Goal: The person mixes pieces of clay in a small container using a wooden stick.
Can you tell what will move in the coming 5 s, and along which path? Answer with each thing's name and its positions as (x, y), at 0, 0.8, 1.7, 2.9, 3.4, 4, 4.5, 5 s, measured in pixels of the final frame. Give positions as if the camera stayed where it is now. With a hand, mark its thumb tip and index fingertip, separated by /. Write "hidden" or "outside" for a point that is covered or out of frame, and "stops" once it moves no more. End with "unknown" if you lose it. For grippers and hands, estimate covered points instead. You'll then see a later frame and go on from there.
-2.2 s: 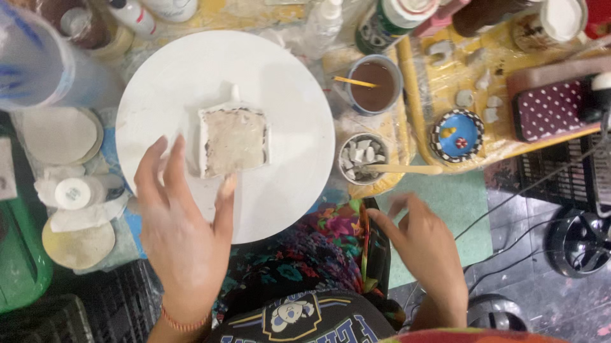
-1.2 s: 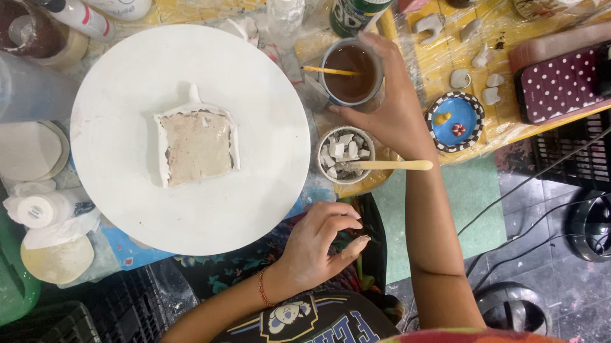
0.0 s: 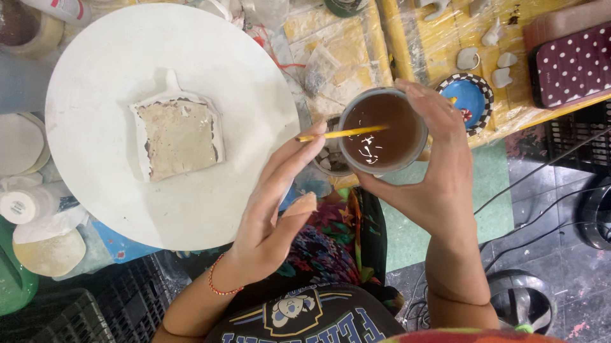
blue ceramic mug: (383, 131) (389, 129) (362, 138) (388, 128) (391, 66) (368, 61) stops
thin yellow paintbrush: (342, 133) (319, 132) (315, 137) (354, 133) (367, 68) (341, 61) stops
small cup of clay pieces: (331, 152) (331, 152) (331, 152) (331, 152) (331, 152) (336, 140) (340, 153) (336, 154)
wooden stick: (386, 158) (386, 158) (386, 158) (386, 158) (386, 158) (386, 158) (371, 173) (395, 180)
left hand: (311, 198)/(317, 143) (288, 198)/(289, 148) (291, 200)/(290, 147) (330, 203)/(332, 146) (367, 217)/(349, 162) (359, 168)/(323, 125) (369, 183)/(328, 126) (364, 191)/(323, 125)
right hand: (359, 165)/(413, 95) (364, 164)/(415, 96) (348, 167)/(373, 102) (358, 172)/(409, 86) (374, 107)/(406, 29) (353, 99)/(389, 27) (465, 164)/(426, 187) (529, 219)/(472, 227)

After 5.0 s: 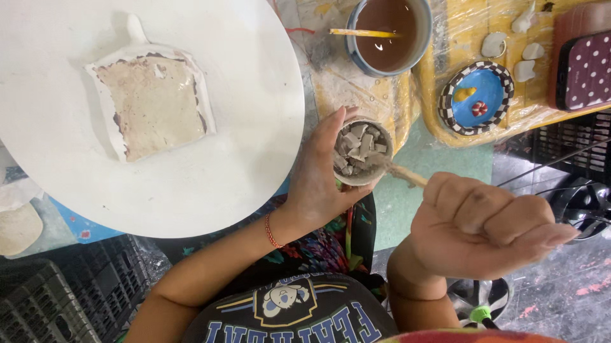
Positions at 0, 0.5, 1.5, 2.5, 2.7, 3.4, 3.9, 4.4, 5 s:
small cup of clay pieces: (362, 151) (359, 150) (357, 149) (353, 148) (352, 149) (356, 162) (356, 163) (355, 166) (357, 161)
wooden stick: (412, 177) (383, 160) (377, 161) (378, 159) (377, 155) (371, 170) (371, 165) (373, 157) (377, 161)
left hand: (373, 183)/(339, 109) (372, 185)/(340, 107) (373, 184)/(344, 108) (373, 183)/(347, 117) (372, 183)/(347, 116) (369, 184)/(347, 122) stops
right hand: (566, 235)/(496, 235) (496, 211)/(441, 216) (460, 242)/(425, 230) (462, 234)/(422, 227) (479, 208)/(434, 212) (456, 208)/(431, 209) (464, 207)/(423, 203) (474, 150)/(432, 170) (485, 184)/(436, 200)

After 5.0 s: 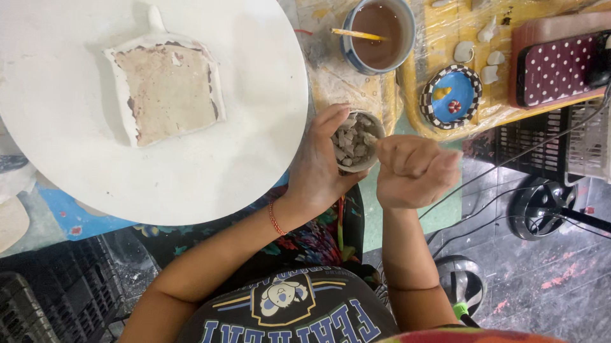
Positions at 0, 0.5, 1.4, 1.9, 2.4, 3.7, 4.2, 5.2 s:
wooden stick: (373, 142) (392, 163) (376, 142) (383, 145) (384, 146) (380, 146) (375, 147) (378, 152)
right hand: (464, 156)/(422, 179) (518, 220)/(457, 219) (480, 168)/(430, 175) (491, 201)/(434, 196) (479, 201)/(425, 200) (489, 194)/(434, 195) (464, 212)/(414, 203) (489, 206)/(441, 196)

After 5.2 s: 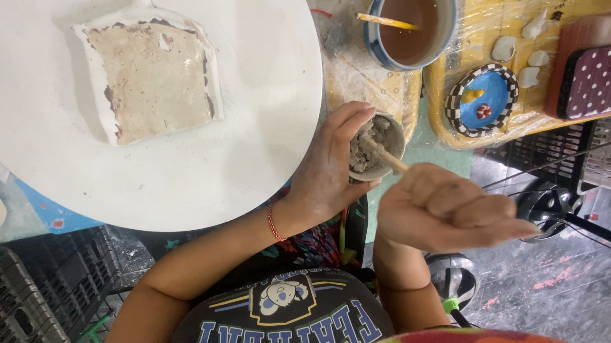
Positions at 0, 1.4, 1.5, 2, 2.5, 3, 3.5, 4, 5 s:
wooden stick: (393, 161) (392, 152) (407, 162) (392, 171) (391, 163) (400, 159) (373, 154) (398, 150) (416, 163)
right hand: (517, 239)/(461, 219) (497, 241)/(441, 213) (521, 261)/(460, 227) (505, 266)/(446, 243) (516, 215)/(453, 217) (534, 236)/(472, 219) (474, 185)/(426, 191) (537, 210)/(465, 201) (530, 260)/(466, 230)

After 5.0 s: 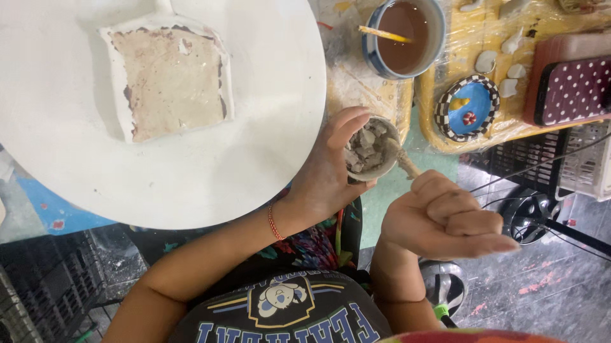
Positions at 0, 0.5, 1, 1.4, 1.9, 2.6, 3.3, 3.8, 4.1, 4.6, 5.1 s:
wooden stick: (407, 164) (398, 159) (381, 157) (375, 157) (391, 153) (378, 157) (375, 174) (378, 153) (392, 160) (395, 167) (375, 159)
right hand: (509, 249)/(453, 224) (519, 228)/(459, 216) (510, 200)/(446, 206) (466, 205)/(428, 210) (526, 189)/(462, 198) (490, 207)/(433, 208) (507, 246)/(444, 229) (479, 201)/(423, 202) (522, 243)/(461, 227) (519, 264)/(451, 230) (487, 218)/(425, 208)

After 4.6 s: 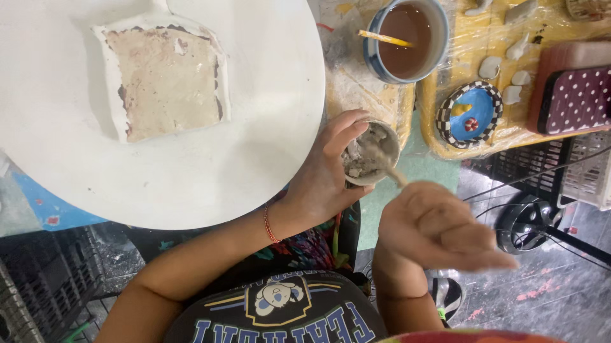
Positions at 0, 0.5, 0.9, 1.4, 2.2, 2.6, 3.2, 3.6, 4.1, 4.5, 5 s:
wooden stick: (392, 172) (373, 164) (394, 168) (417, 158) (410, 168) (415, 173) (398, 163) (391, 157) (412, 171) (399, 159) (409, 153)
left hand: (374, 188)/(362, 124) (376, 188)/(364, 126) (376, 188)/(365, 126) (375, 188)/(363, 125) (374, 187)/(366, 125) (373, 188)/(364, 125) (373, 188)/(368, 118) (375, 190)/(368, 114) stops
right hand: (510, 272)/(446, 236) (481, 227)/(421, 214) (515, 241)/(459, 224) (559, 157)/(504, 176) (528, 257)/(478, 229) (521, 242)/(516, 219) (511, 230)/(458, 225) (497, 189)/(457, 207) (542, 253)/(476, 236) (540, 249)/(471, 227) (541, 226)/(500, 206)

